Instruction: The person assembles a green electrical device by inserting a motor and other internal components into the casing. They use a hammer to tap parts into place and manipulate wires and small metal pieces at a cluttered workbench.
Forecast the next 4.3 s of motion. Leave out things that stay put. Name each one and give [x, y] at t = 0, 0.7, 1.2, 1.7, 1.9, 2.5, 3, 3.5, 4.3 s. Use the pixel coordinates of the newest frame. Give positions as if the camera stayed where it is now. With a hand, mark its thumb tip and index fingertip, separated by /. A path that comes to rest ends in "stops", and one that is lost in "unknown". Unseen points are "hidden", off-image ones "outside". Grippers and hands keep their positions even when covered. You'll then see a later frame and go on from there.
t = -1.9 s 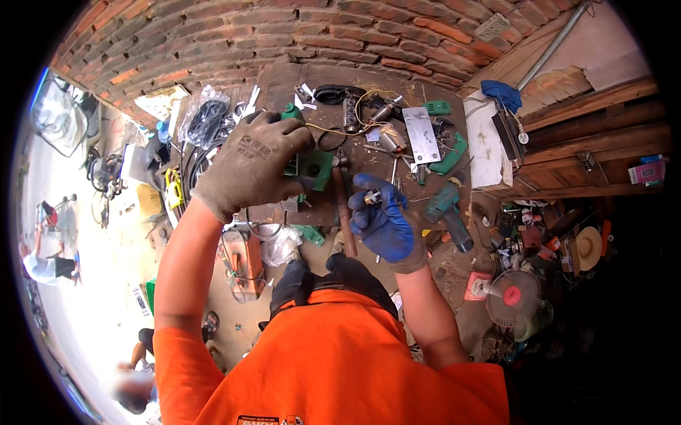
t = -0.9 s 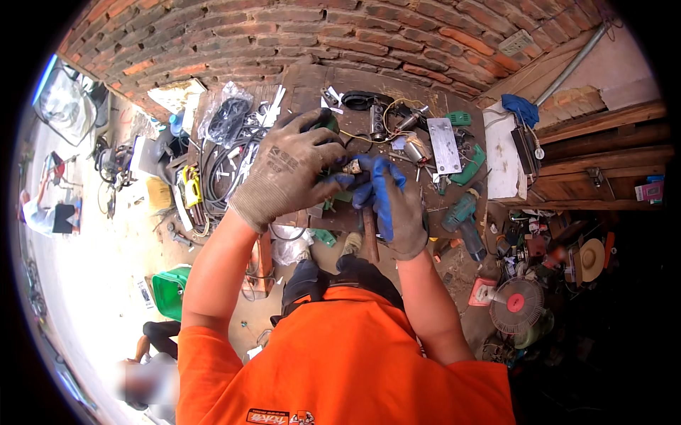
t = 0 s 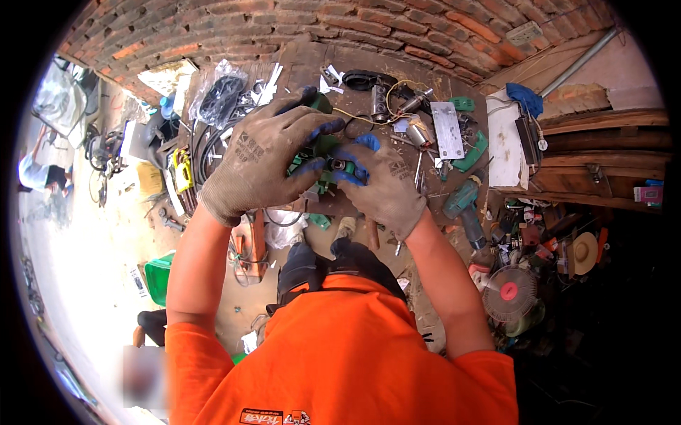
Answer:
green plastic power tool casing: [317, 154] [320, 156] [310, 161] [309, 165] [312, 165] [307, 168] [314, 164] [315, 163] [320, 157]
small cylindrical brush holder: [339, 165] [395, 154] [331, 174] [332, 174] [332, 173] hidden hidden hidden hidden
left hand: [314, 164]/[334, 119] [309, 168]/[327, 130] [305, 173]/[321, 142] [307, 180]/[325, 144] [310, 179]/[325, 144] [310, 182]/[322, 150] [309, 183]/[321, 153] [309, 177]/[322, 147] [301, 182]/[316, 157]
right hand: [340, 179]/[339, 149] [381, 164]/[385, 140] [328, 191]/[326, 164] [332, 188]/[331, 161] [336, 193]/[338, 154] [331, 188]/[336, 166] [334, 177]/[341, 142] [341, 173]/[338, 152] [333, 179]/[331, 152]

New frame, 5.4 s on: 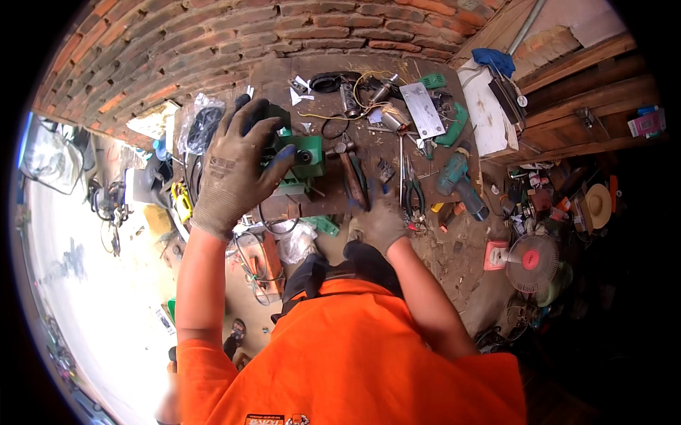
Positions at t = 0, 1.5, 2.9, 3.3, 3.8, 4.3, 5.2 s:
green plastic power tool casing: [292, 156] [294, 163] [268, 154] [250, 155] [258, 194] [316, 162] [312, 160]
wooden-handled hammer: [352, 178] [344, 189] [330, 145] [313, 146] [326, 156] hidden hidden
left hand: [284, 151]/[277, 116] [286, 127]/[289, 114] [243, 131]/[252, 120] [233, 149]/[217, 135] [206, 189]/[207, 178] [288, 117]/[296, 114] [388, 188]/[383, 167]
right hand: [358, 202]/[375, 175] [361, 230]/[367, 189] [333, 173]/[344, 141] [310, 188]/[315, 158] [302, 257]/[307, 187] [308, 206]/[329, 183] [421, 160]/[426, 157]

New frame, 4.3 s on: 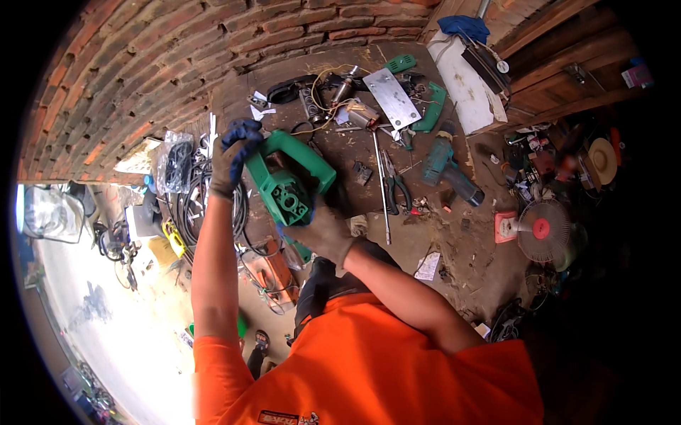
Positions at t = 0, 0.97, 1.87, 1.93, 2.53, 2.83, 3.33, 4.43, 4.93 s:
green plastic power tool casing: [285, 181] [278, 182] [278, 182] [278, 182] [278, 182] [278, 182] [278, 182] [275, 169] [278, 166]
L-shaped hex key: hidden hidden hidden hidden [343, 211] [322, 224] [324, 237] [285, 203] hidden
tiny set screw: hidden hidden hidden hidden [317, 227] [307, 235] [315, 242] hidden hidden
left hand: [249, 142]/[256, 136] [362, 196]/[353, 174] [357, 158]/[355, 148] [360, 166]/[357, 155] [318, 237]/[312, 220] [304, 245]/[296, 228] [306, 255]/[303, 235] [296, 205]/[280, 185] [292, 206]/[288, 191]
right hand: [284, 228]/[305, 198] [402, 151]/[408, 146] [436, 178]/[433, 174] [434, 176]/[432, 170] [339, 218]/[333, 202] [317, 232]/[311, 216] [317, 243]/[315, 230] [281, 211]/[284, 196] [268, 206]/[270, 201]

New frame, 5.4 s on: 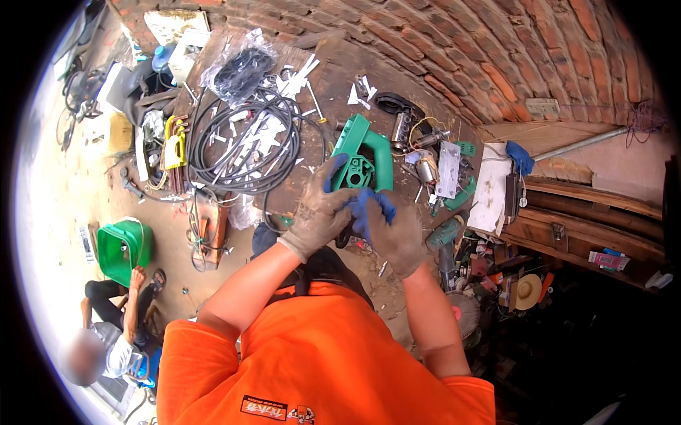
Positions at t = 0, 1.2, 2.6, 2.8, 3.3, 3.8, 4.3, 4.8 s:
left hand: [353, 207]/[361, 192] [355, 207]/[358, 191] [351, 207]/[357, 191] [351, 208]/[356, 192] [349, 206]/[349, 192] [335, 199]/[337, 173] [344, 205]/[347, 192] [342, 206]/[349, 190]
right hand: [358, 206]/[358, 202] [374, 202]/[355, 201] [378, 193]/[355, 202] [361, 206]/[351, 205] [350, 203]/[349, 202] [354, 192]/[346, 198] stops

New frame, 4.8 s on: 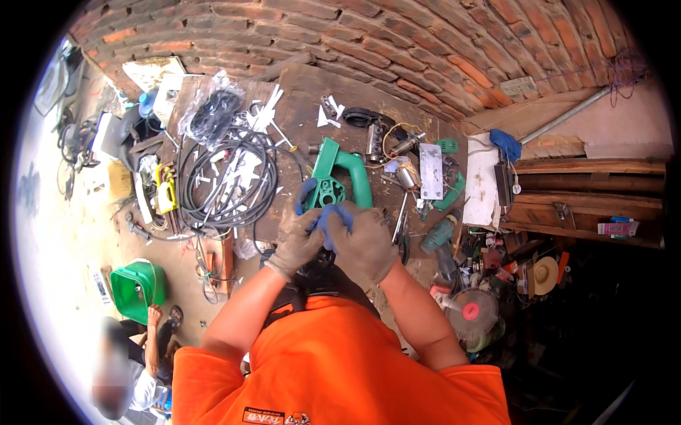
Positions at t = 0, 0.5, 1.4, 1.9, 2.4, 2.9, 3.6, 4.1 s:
green plastic power tool casing: [334, 185] [336, 184] [338, 184] [335, 183] [334, 185] [330, 189] [331, 202] [331, 202]
left hand: [325, 226]/[328, 210] [335, 227]/[333, 211] [331, 226]/[335, 210] [328, 224]/[332, 211] [325, 219]/[326, 204] [314, 214]/[308, 190] [380, 198]/[379, 195] [401, 246]/[399, 241]
right hand: [326, 216]/[326, 213] [348, 230]/[329, 222] [325, 227]/[332, 224] [325, 221]/[344, 219] [322, 218]/[335, 217] [313, 228]/[317, 218] [469, 277]/[462, 278] [473, 270]/[464, 271]

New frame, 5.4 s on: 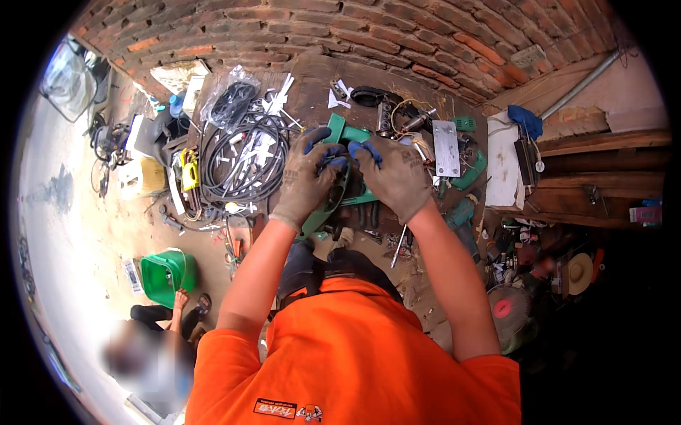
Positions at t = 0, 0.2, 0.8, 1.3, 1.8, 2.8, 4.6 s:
right hand: [356, 152]/[367, 153] [344, 144]/[358, 145] [328, 149]/[345, 145] [323, 136]/[330, 156] [331, 144]/[318, 152] [327, 151]/[339, 150] [335, 149]/[331, 144]

